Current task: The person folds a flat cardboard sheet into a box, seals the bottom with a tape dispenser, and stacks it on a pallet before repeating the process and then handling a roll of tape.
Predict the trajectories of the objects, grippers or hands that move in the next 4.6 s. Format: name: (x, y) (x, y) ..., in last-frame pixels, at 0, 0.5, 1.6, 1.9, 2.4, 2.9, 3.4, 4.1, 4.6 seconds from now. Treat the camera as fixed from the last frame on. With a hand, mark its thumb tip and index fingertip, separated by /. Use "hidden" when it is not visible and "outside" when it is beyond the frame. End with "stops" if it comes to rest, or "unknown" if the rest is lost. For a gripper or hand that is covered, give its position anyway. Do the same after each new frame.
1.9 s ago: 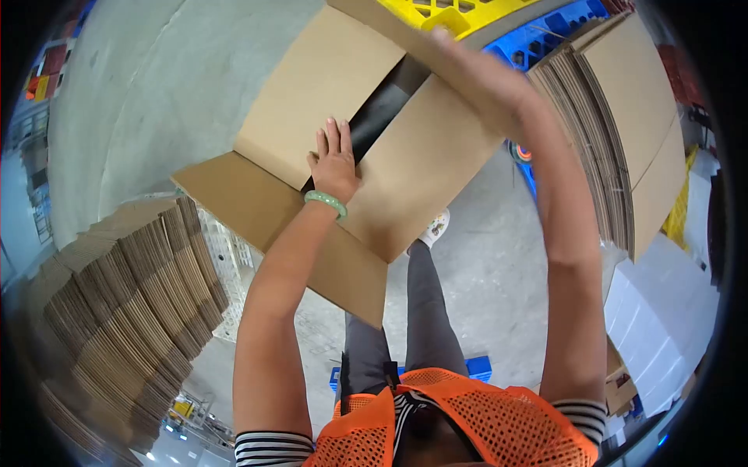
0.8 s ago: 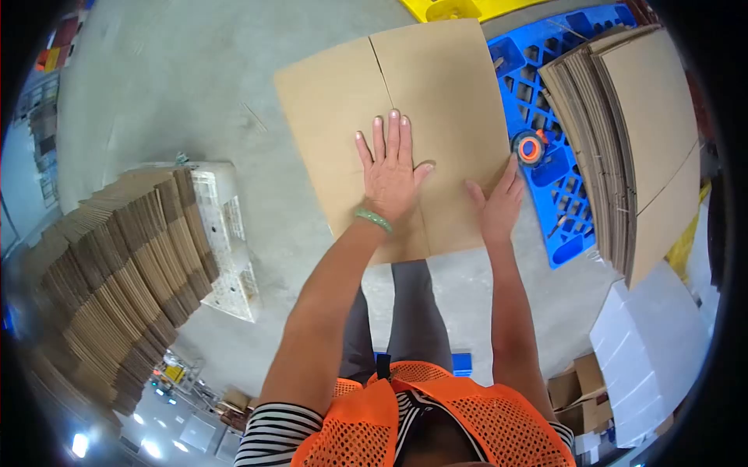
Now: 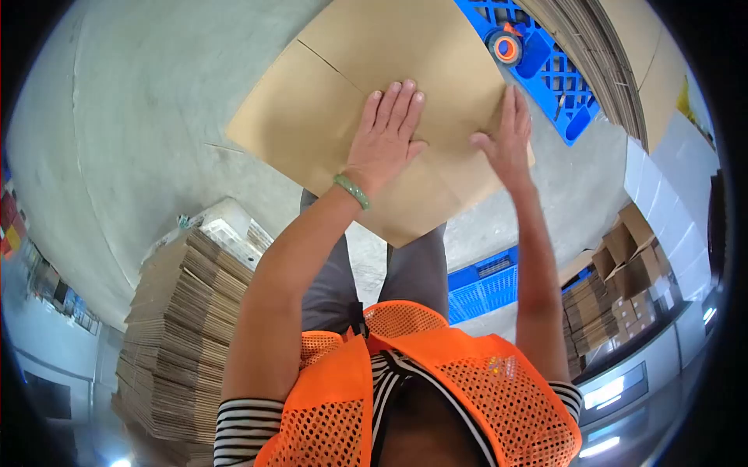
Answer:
assembled cardboard box: (380, 111) (390, 109) (418, 88) (405, 83) (373, 105) (366, 98) (354, 96) stops
blue and orange tape dispenser: (512, 44) (512, 44) (512, 44) (503, 49) (524, 84) (351, 146) (354, 136) (341, 126) (413, 172)
green-printed tape roll: (505, 48) (505, 48) (505, 48) (494, 52) (503, 109) hidden hidden hidden hidden
left hand: (426, 147)/(419, 96) (427, 127)/(429, 87) (414, 140)/(404, 93) (411, 145)/(396, 99) (438, 160)/(450, 127) (418, 133)/(437, 114) (288, 150)/(301, 140) (306, 62)/(312, 67) outside
right hand: (466, 135)/(506, 88) (430, 127)/(448, 93) (515, 73)/(536, 69) (499, 58)/(516, 59) (530, 120)/(553, 81) (395, 167)/(403, 123) (389, 157)/(397, 133) (377, 161)/(385, 130) (434, 208)/(445, 180)

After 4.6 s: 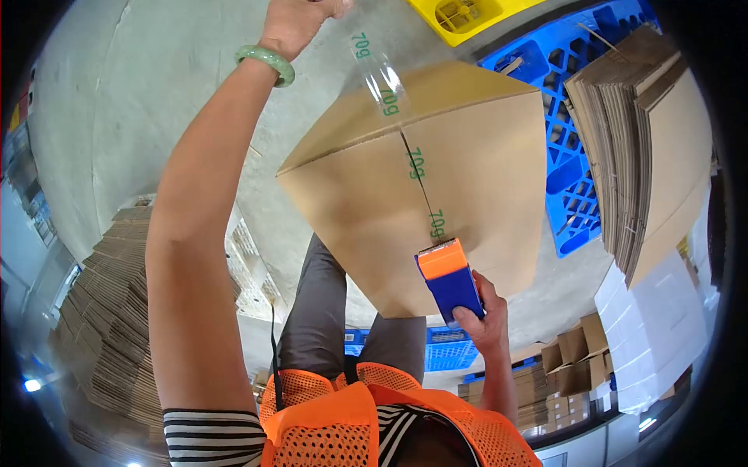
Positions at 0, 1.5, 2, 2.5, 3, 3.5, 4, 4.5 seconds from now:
assembled cardboard box: (421, 187) (428, 180) (444, 204) (419, 204) (385, 165) (448, 191) (422, 149) (534, 215)
blue and orange tape dispenser: (450, 280) (448, 275) (444, 284) (451, 339) (437, 278) (421, 241) (438, 221) (545, 168)
green-printed tape roll: hidden hidden (464, 271) (464, 333) (454, 282) (433, 261) (439, 248) (541, 171)
left hand: (339, 6)/(341, 8) (418, 83)/(404, 104) (408, 129)/(398, 99) (402, 108)/(371, 84) (369, 83)/(350, 30) (400, 294)/(408, 272) (403, 249)/(414, 231) (498, 299)/(518, 279)
right hand: (453, 311)/(465, 285) (449, 306)/(462, 288) (447, 311)/(460, 300) (449, 355)/(458, 344) (441, 291)/(445, 282) (424, 260)/(428, 259) (447, 234)/(442, 239) (559, 177)/(546, 166)

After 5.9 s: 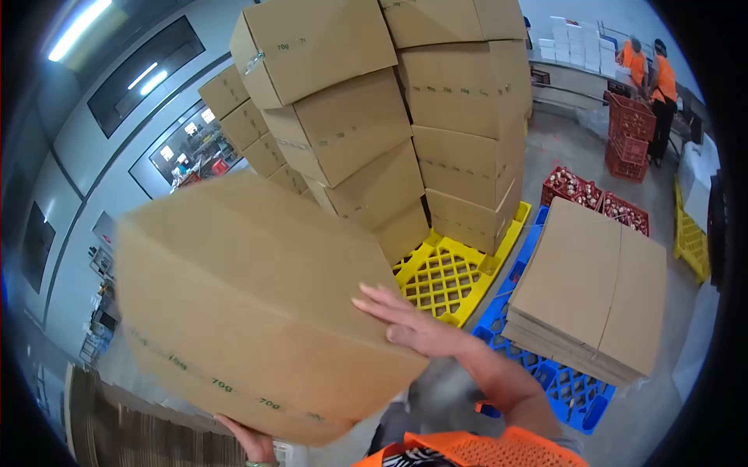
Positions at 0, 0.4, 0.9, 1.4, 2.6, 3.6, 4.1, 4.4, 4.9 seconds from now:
assembled cardboard box: (263, 304) (352, 267) (427, 265) (417, 278) stops
flat cardboard sheet: (594, 280) (594, 280) (594, 280) (570, 317) (517, 440) (326, 428) (337, 422) (344, 423) (335, 421)
left hand: (215, 419)/(227, 393) (327, 352)/(352, 352) (405, 298)/(421, 304) (526, 292)/(520, 293) outside (316, 446)/(299, 433) (327, 442)/(309, 434) (334, 439)/(316, 432) (340, 434)/(321, 424)
right hand: (385, 332)/(362, 303) (389, 306)/(381, 283) (434, 306)/(438, 291) (586, 348)/(597, 352) (594, 456)/(605, 444) (414, 445)/(417, 440) (472, 438)/(476, 428) (488, 418)/(488, 397) (480, 413)/(483, 403)

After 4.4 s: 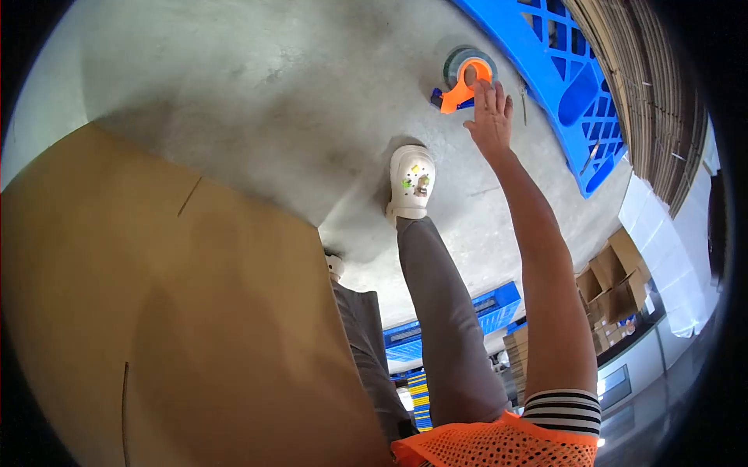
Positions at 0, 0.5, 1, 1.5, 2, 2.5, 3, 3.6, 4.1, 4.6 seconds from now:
blue and orange tape dispenser: (462, 90) (489, 115) (638, 382) outside outside outside outside outside outside outside
green-printed tape roll: (470, 70) (489, 90) (698, 326) outside outside outside outside outside outside outside
flat cardboard sheet: (175, 315) (167, 382) (186, 439) stops
right hand: (470, 121)/(477, 79) (486, 137)/(498, 113) (621, 363)/(667, 353) outside outside (464, 464)/outside (451, 457)/outside (428, 460)/outside (420, 460)/outside (409, 460)/outside

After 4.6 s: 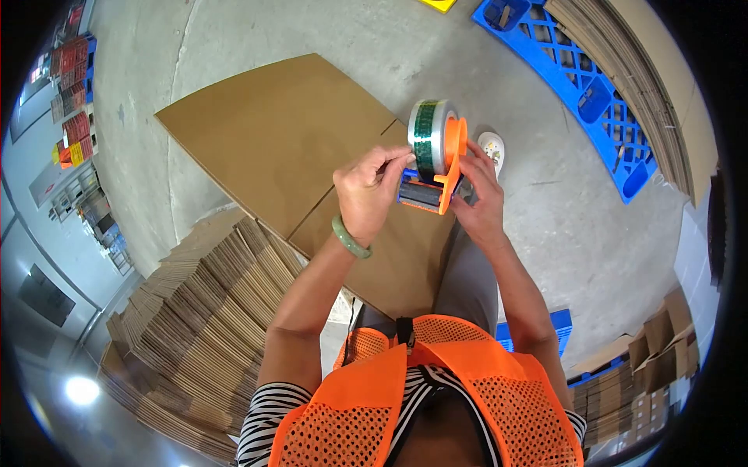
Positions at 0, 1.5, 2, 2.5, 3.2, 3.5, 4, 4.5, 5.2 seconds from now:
blue and orange tape dispenser: (438, 175) (450, 178) (450, 171) (446, 164) (562, 73) stops
green-printed tape roll: (431, 138) (435, 141) (438, 135) (418, 137) (470, 91) (476, 94) (481, 100) (459, 113) (487, 114)
left hand: (404, 157)/(402, 150) (413, 126)/(423, 141) (412, 130)/(421, 137) (396, 132)/(411, 139) (454, 88)/(460, 93) (466, 92)/(469, 97) (476, 100)/(478, 101) (445, 114)/(453, 111) (475, 140)/(481, 114)
right hand: (447, 192)/(453, 161) (463, 175)/(457, 157) (432, 180)/(451, 141) (439, 223)/(464, 143) (570, 73)/(567, 67) (578, 81)/(581, 80) (474, 138)/(489, 104) (445, 157)/(466, 117) (466, 159)/(490, 121)

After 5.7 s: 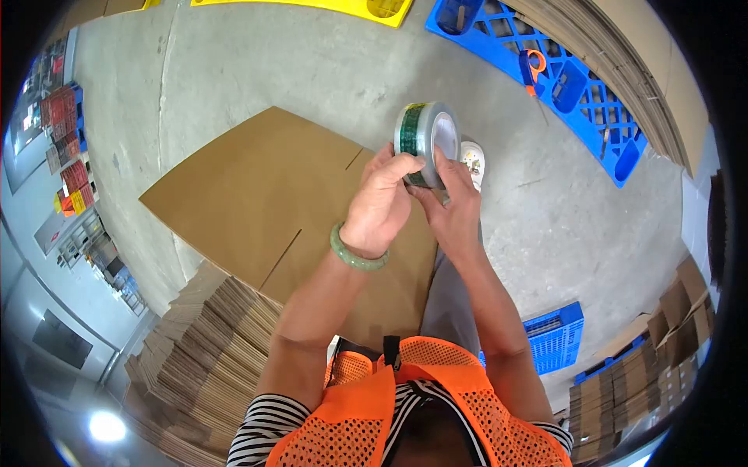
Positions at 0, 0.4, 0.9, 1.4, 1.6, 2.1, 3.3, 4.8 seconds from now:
green-printed tape roll: (425, 144) (423, 144) (415, 148) (405, 179) (380, 300) outside outside outside
left hand: (420, 157)/(424, 135) (419, 168)/(422, 144) (399, 161)/(413, 150) (353, 212)/(378, 185) (315, 368)/(356, 343) outside outside unknown
right hand: (416, 191)/(432, 147) (416, 190)/(434, 145) (405, 195)/(425, 150) (397, 244)/(422, 177) (375, 326)/(411, 274) outside outside outside

